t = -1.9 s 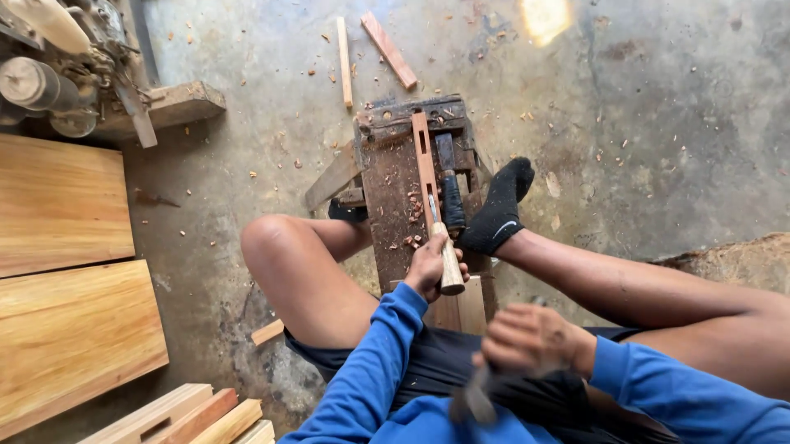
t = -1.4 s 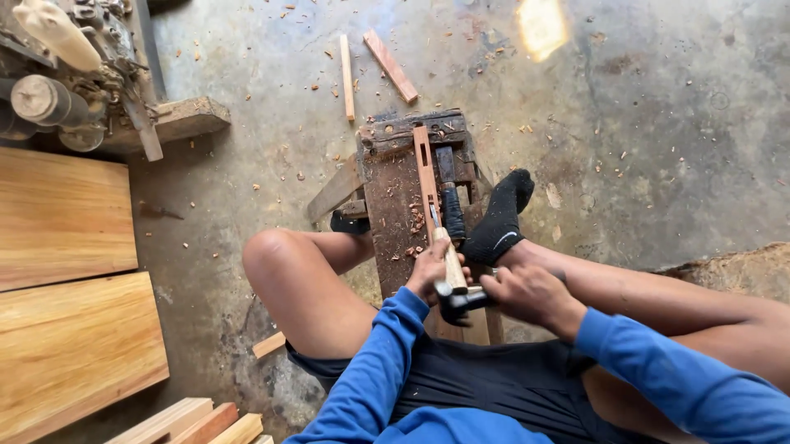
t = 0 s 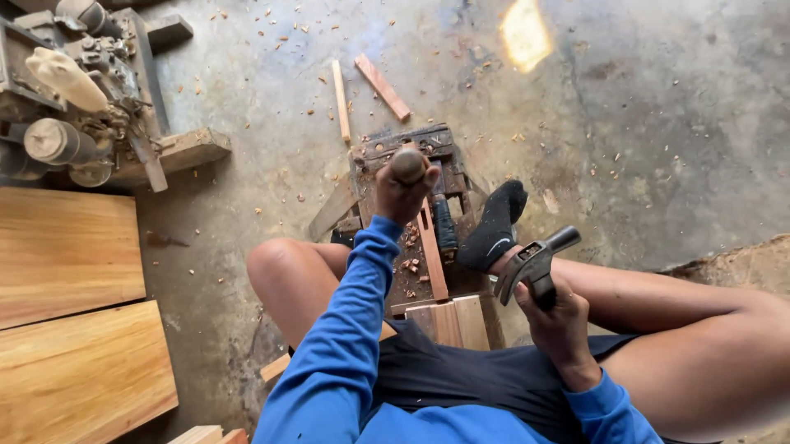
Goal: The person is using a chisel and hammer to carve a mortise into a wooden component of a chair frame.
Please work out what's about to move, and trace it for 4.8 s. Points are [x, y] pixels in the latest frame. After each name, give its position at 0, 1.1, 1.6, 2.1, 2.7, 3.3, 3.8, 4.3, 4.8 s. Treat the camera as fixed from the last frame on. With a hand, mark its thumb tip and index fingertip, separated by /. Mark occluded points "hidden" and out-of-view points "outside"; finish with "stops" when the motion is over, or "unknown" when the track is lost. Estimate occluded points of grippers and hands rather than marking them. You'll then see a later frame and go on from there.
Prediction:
claw hammer: [541, 281] [496, 247] [466, 216] [512, 248] [470, 297] [452, 293] stops
wooden-handled chisel: [407, 169] [430, 192] [426, 213] [423, 169] [443, 261] [419, 170] [413, 161] [414, 158] [408, 157]
left hand: [437, 168]/[428, 169] [451, 200]/[439, 182] [450, 223]/[438, 200] [443, 163]/[434, 158] [471, 274]/[461, 257] [439, 160]/[434, 165] [435, 146]/[428, 152] [436, 144]/[429, 150] [384, 88]/[403, 109]
right hand: [519, 286]/[527, 273] [482, 252]/[490, 231] [467, 237]/[486, 227] [500, 265]/[502, 271] [461, 307]/[481, 305] [452, 315]/[471, 305] [448, 309]/[467, 299] stops

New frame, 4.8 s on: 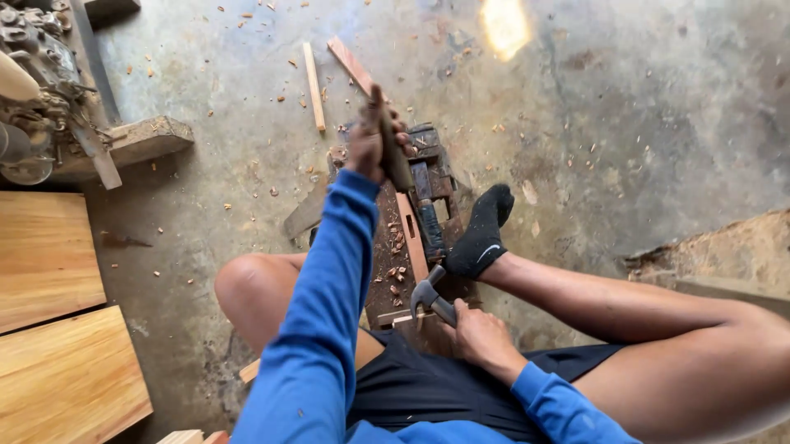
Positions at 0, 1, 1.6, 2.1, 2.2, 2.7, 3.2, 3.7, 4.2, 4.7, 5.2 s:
claw hammer: [442, 308] [482, 235] [471, 251] [546, 268] [455, 222] [496, 275] [500, 288] [506, 309] [505, 311] [503, 309] [540, 256]
wooden-handled chisel: [397, 166] [403, 208] [416, 212] [426, 201] [424, 204] [412, 175] [412, 150] [428, 181] [402, 189] [396, 216] [419, 200]
left hand: [371, 92]/[390, 114] [430, 228]/[428, 216] [428, 208]/[424, 194] [435, 198]/[425, 180] [436, 205]/[427, 186] [434, 171]/[423, 165] [440, 147]/[430, 144] [447, 170]/[440, 167] [432, 190]/[416, 180] [425, 208]/[409, 203] [446, 196]/[432, 187]
right hand: [442, 325]/[458, 309] [472, 253]/[471, 262] [461, 269]/[466, 245] [457, 246]/[467, 226] [457, 246]/[470, 228] [485, 290]/[490, 293] [490, 302]/[486, 300] [498, 328]/[490, 328] [493, 335]/[488, 329] [494, 333]/[485, 331] [525, 290]/[519, 265]

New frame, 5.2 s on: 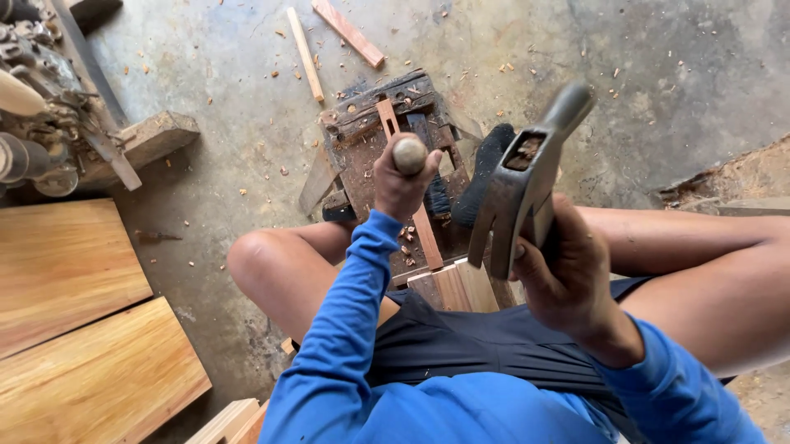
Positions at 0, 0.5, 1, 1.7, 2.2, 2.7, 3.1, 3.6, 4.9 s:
claw hammer: [531, 197] [430, 210] [457, 255] [449, 272] [492, 228] [484, 228] [479, 215] [483, 223] [501, 237]
wooden-handled chisel: [409, 158] [408, 161] [407, 163] [329, 148] hidden hidden hidden [364, 183] [364, 183]
wide chisel with black wrapped handle: [434, 187] [434, 187] [434, 187] [434, 187] [434, 187] [434, 187] [434, 187] [434, 187] [345, 149]
left hand: [437, 150]/[421, 142] [421, 188]/[417, 176] [432, 159]/[412, 148] [283, 94]/[271, 89] [385, 151]/[341, 145] [409, 161]/[381, 129] [410, 158]/[376, 129] [415, 176]/[413, 142] [299, 135]/[321, 118]
right hand: [516, 238]/[509, 212] [433, 244]/[460, 211] [460, 266]/[475, 243] [451, 290]/[471, 276] [486, 245]/[495, 241] [477, 243]/[484, 243] [469, 238]/[482, 228] [469, 240]/[477, 231] [486, 254]/[492, 244]

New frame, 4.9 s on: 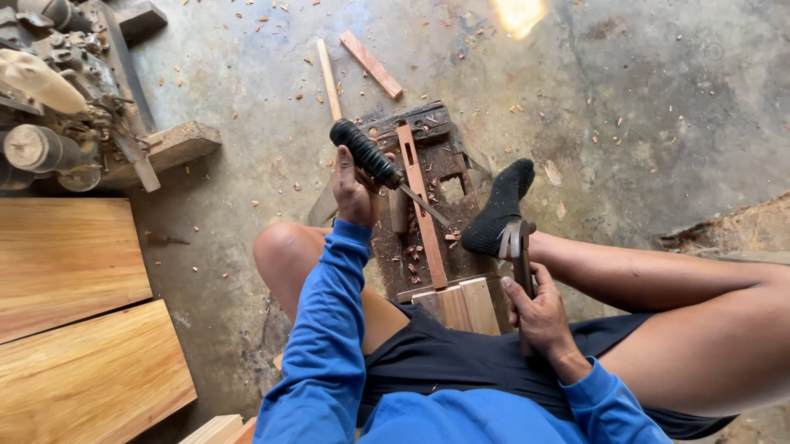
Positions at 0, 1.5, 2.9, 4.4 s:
claw hammer: [521, 265] [506, 259] [453, 214] [479, 241]
wide chisel with black wrapped handle: [380, 166] [443, 173] [398, 141] [388, 148]
left hand: [340, 150]/[360, 137] [467, 188]/[457, 167] [426, 150]/[424, 150] [412, 140]/[405, 135]
right hand: [505, 280]/[511, 271] [491, 278]/[498, 262] [452, 242]/[468, 231] [468, 261]/[482, 259]

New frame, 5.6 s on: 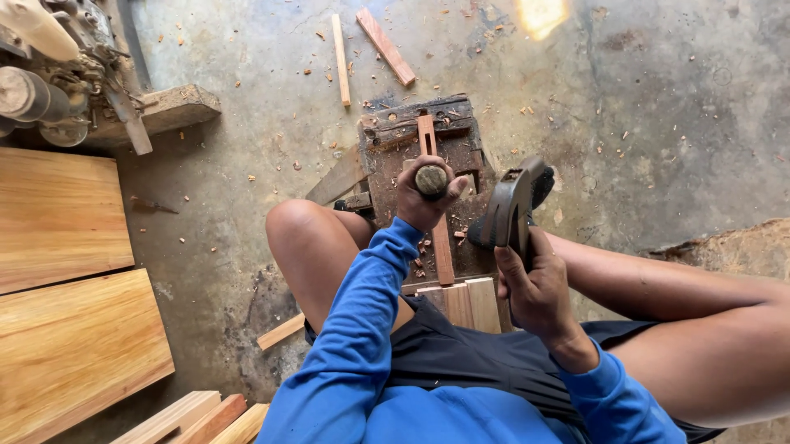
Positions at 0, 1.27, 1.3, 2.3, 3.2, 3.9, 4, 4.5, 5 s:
claw hammer: [515, 222] [464, 220] [470, 230] [502, 214] [521, 232] [545, 268] [540, 267] [536, 266] [503, 219]
wooden-handled chisel: [374, 192] [374, 192] [374, 192] [374, 192] [374, 192] [374, 192] [374, 192] [401, 174] [393, 118]
wide chisel with black wrapped handle: [431, 183] hidden hidden [430, 175] [418, 127] [465, 183] [455, 183] stops
left hand: [464, 181]/[449, 171] [460, 183]/[452, 170] [461, 185]/[454, 170] [460, 176]/[448, 166] [455, 124]/[434, 116] [479, 219]/[495, 174] [464, 167]/[443, 135] [400, 153]/[381, 148] [410, 99]/[404, 97]
right hand: [502, 247]/[499, 240] [468, 250]/[483, 219] [467, 251]/[483, 222] [492, 239]/[506, 232] [503, 259]/[515, 259] [532, 278]/[528, 290] [527, 280]/[524, 290] [522, 284]/[518, 291] [490, 236]/[488, 242]

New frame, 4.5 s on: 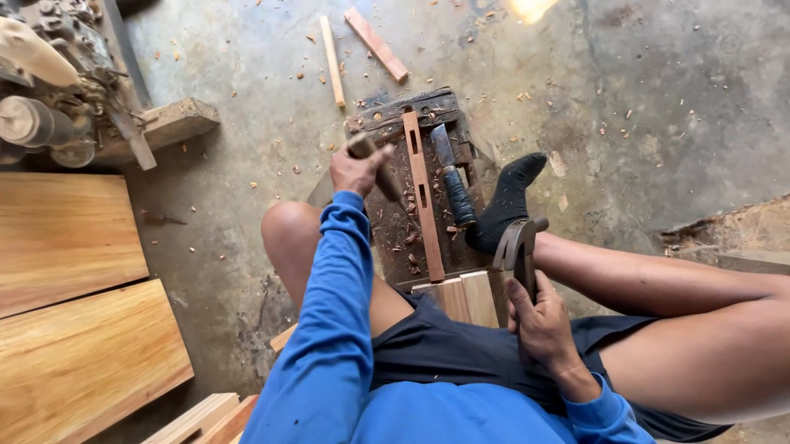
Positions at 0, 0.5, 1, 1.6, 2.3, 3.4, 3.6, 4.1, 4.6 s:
claw hammer: [523, 261] [487, 216] [471, 76] [421, 89] [402, 72] [430, 74] [443, 40] [436, 61] [479, 23]
wooden-handled chisel: [381, 176] [364, 122] [339, 87] [349, 92] [334, 76] [372, 154] [360, 101] stops
left hand: [386, 152]/[366, 148] [389, 98]/[385, 95] [422, 106]/[398, 94] [426, 99]/[409, 88] [422, 100]/[409, 92] [446, 196]/[447, 175] [437, 141]/[434, 129] [426, 107]/[417, 99] [423, 110]/[414, 102]
right hand: [509, 281]/[507, 287] [475, 234]/[474, 240] [457, 122]/[453, 102] [420, 113]/[447, 103] [399, 101]/[420, 98] [424, 94]/[442, 96] [430, 19]/[421, 17] [445, 87]/[453, 75] [460, 54]/[471, 42]

